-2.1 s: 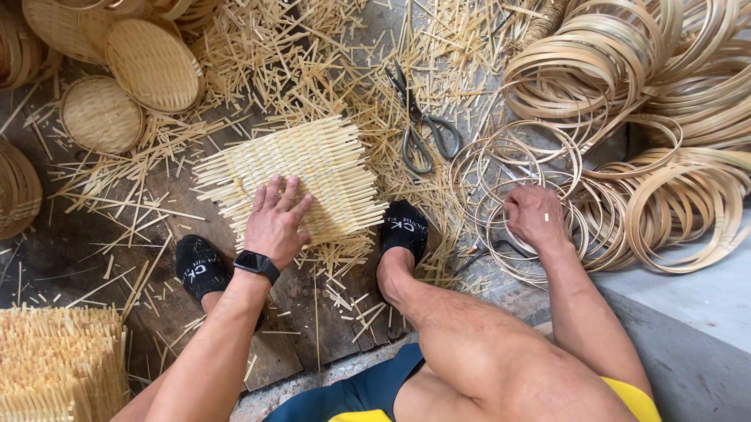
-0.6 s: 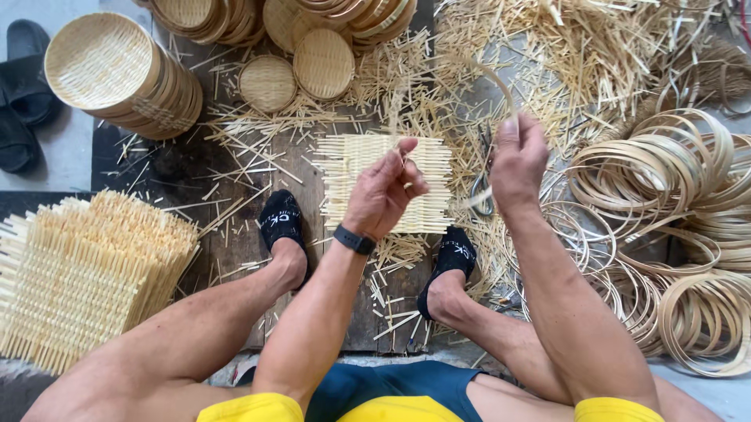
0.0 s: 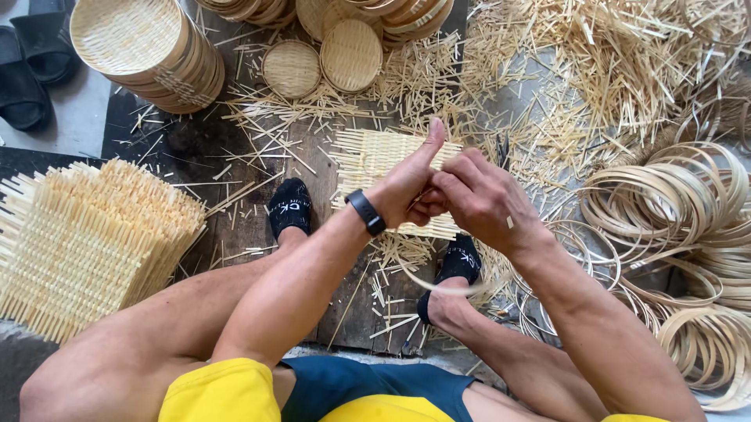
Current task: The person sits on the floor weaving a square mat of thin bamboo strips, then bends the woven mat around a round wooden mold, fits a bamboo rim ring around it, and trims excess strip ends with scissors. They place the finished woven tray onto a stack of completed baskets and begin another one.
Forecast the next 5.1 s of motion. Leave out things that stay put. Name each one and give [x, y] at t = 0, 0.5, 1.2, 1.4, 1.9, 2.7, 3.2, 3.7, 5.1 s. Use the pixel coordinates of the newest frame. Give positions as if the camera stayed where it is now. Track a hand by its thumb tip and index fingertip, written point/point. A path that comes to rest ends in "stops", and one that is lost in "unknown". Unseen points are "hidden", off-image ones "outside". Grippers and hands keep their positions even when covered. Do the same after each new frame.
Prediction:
woven bamboo mat shaped into a tray: [381, 173] [381, 173] [381, 173] [381, 173] [381, 173] [381, 173] [381, 173] [381, 173] [403, 172]
thin bamboo rim ring: [446, 234] [459, 213] [432, 198] [423, 188] [400, 186] [399, 185] [395, 186] [393, 189] [401, 191]
left hand: [431, 120]/[420, 183] [429, 142]/[452, 170] [401, 135]/[382, 156] [378, 125]/[373, 152] [359, 173]/[352, 171] [360, 183]/[355, 168] [351, 181]/[341, 165] [350, 185]/[348, 181] [393, 159]/[396, 146]
right hand: [442, 190]/[442, 180] [467, 158]/[472, 150] [488, 156]/[495, 189] [493, 157]/[473, 178] [441, 191]/[447, 186] [440, 192]/[442, 187] [436, 195]/[439, 190] [436, 191]/[438, 187] [377, 245]/[381, 188]

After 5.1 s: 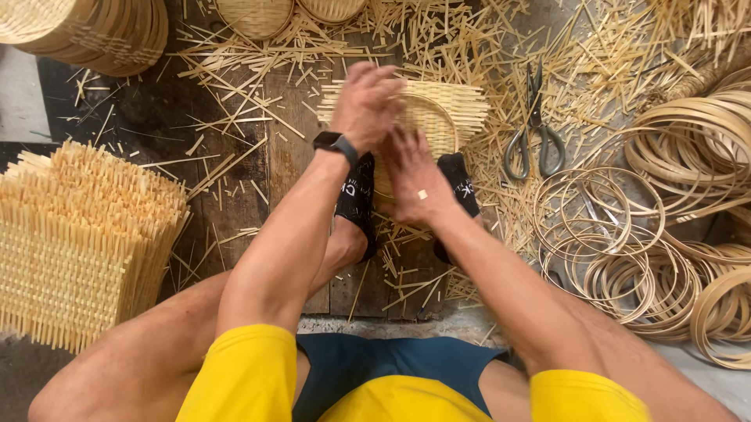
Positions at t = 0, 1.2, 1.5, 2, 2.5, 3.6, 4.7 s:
woven bamboo mat shaped into a tray: [411, 129] [411, 148] [446, 147] [434, 135] [430, 145] [426, 161] [418, 151]
round wooden mold: hidden hidden [415, 119] [396, 136] [408, 149] [408, 159] [405, 157]
large metal scissors: [534, 127] [534, 127] [534, 127] [549, 129] [540, 168] [476, 130] [487, 135]
left hand: [397, 103]/[399, 86] [418, 124]/[405, 98] [412, 156]/[420, 144] [426, 159]/[389, 104] [415, 186]/[437, 127] [421, 184]/[441, 146] [408, 189]/[434, 144]
right hand: [384, 209]/[384, 142] [511, 67]/[495, 70] [603, 163]/[607, 153] [507, 165]/[533, 149] [499, 183]/[515, 182] [482, 148]/[500, 139] [490, 150]/[503, 137]

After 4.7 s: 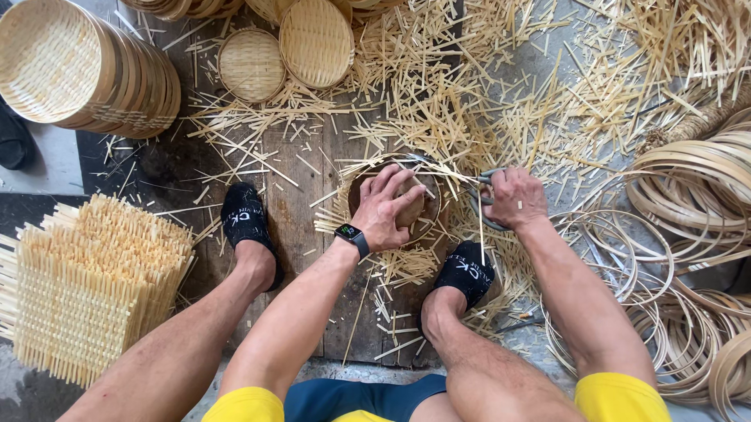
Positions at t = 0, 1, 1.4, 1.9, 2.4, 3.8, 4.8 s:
woven bamboo mat shaped into a tray: [393, 205] [392, 194] [396, 194] [397, 204] [400, 203] [400, 212] [402, 218]
round wooden mold: [395, 203] [396, 199] [396, 199] [398, 204] [400, 203] [399, 215] [401, 220]
large metal scissors: [472, 183] [461, 176] [467, 181] [455, 177] [466, 174] [537, 172] [537, 172]
left hand: [400, 233]/[423, 190] [407, 234]/[419, 181] [422, 228]/[427, 180] [404, 241]/[433, 208] [418, 232]/[420, 179] [403, 166]/[394, 164] [367, 200]/[359, 195]
right hand: [487, 192]/[499, 179] [481, 189]/[495, 178] [474, 198]/[499, 180] [475, 191]/[493, 179] [469, 192]/[495, 177] [463, 216]/[468, 207] [441, 229]/[443, 228]

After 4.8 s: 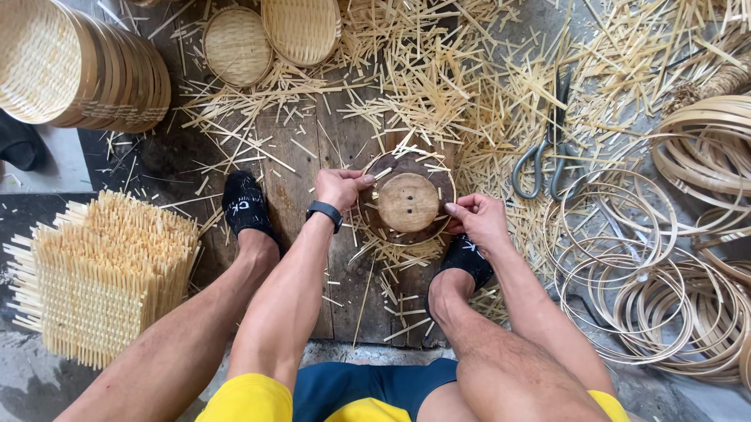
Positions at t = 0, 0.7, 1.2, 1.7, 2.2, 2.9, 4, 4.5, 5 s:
woven bamboo mat shaped into a tray: [407, 196] [412, 187] [422, 164] [368, 161] [388, 119] outside [12, 50] stops
round wooden mold: [407, 198] [415, 186] [436, 176] [467, 209] [463, 214] [480, 204] [432, 151] [441, 141] [438, 146]
stack of square woven bamboo mats: [106, 275] [106, 275] [106, 275] [106, 275] [106, 275] [106, 275] [110, 253] [100, 226] [115, 197]
left hand: [370, 179]/[362, 175] [388, 211]/[389, 211] [395, 196]/[395, 166] [321, 140]/[320, 145] [368, 174]/[384, 158] [78, 97]/[76, 69] [188, 296]/[102, 273] [157, 239]/[104, 216] [186, 227]/[137, 209]
right hand: [448, 205]/[452, 205] [442, 211]/[442, 212] [418, 194]/[445, 167] [508, 212]/[470, 195] [503, 217]/[469, 203] [522, 207]/[486, 188] [485, 168]/[455, 176] [458, 175]/[444, 184] [456, 179]/[443, 184]

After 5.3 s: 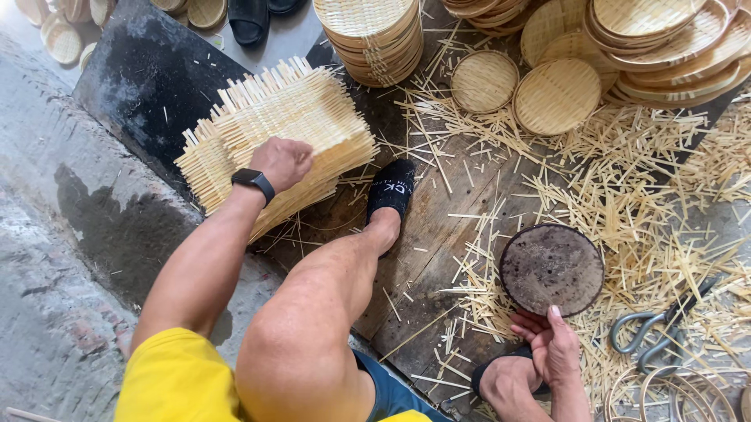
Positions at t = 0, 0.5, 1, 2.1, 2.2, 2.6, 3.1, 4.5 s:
stack of square woven bamboo mats: [291, 127] [327, 170] stops
square woven bamboo mat: [293, 117] [369, 99] [591, 272] [523, 271] [522, 271] [528, 275] [520, 275] [532, 281]
left hand: [311, 158]/[306, 160] [326, 124]/[318, 121] [518, 305]/[537, 295] [462, 245]/[459, 234] [459, 246]/[458, 233] [483, 291]/[534, 267] [470, 315]/[518, 289] [668, 382]/[683, 389]
right hand: [555, 309]/[535, 302] [596, 326]/[574, 326] [637, 334]/[603, 312] [552, 303]/[560, 300] [552, 303]/[561, 301] [553, 304]/[561, 304] [540, 305]/[549, 306] outside

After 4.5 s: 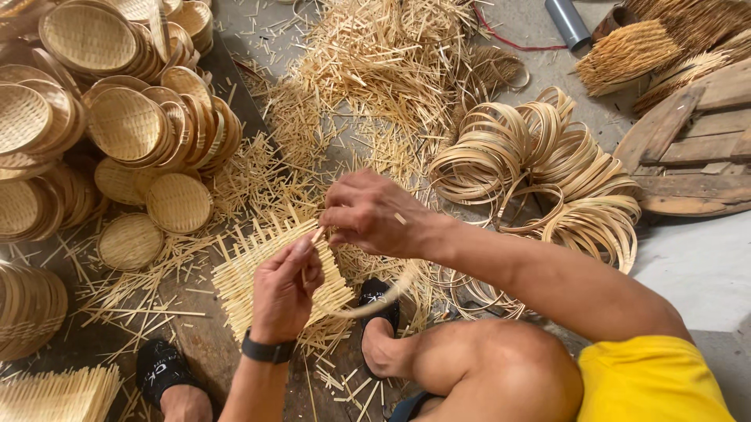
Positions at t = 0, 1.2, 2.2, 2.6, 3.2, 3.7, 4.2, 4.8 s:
thin bamboo rim ring: [366, 267] [262, 266] [266, 247] [294, 275] [285, 269] [288, 277] stops
left hand: [304, 243]/[317, 236] [179, 244]/[192, 257] [195, 240]/[210, 256] [238, 249]/[246, 267] [242, 282]/[239, 282] [250, 292]/[241, 290] stops
right hand: [331, 245]/[325, 224] [306, 194]/[301, 217] [310, 205]/[303, 217] [303, 211]/[321, 227] [319, 245]/[320, 239] [320, 253]/[320, 247] [322, 252]/[322, 248] [324, 251]/[327, 246]

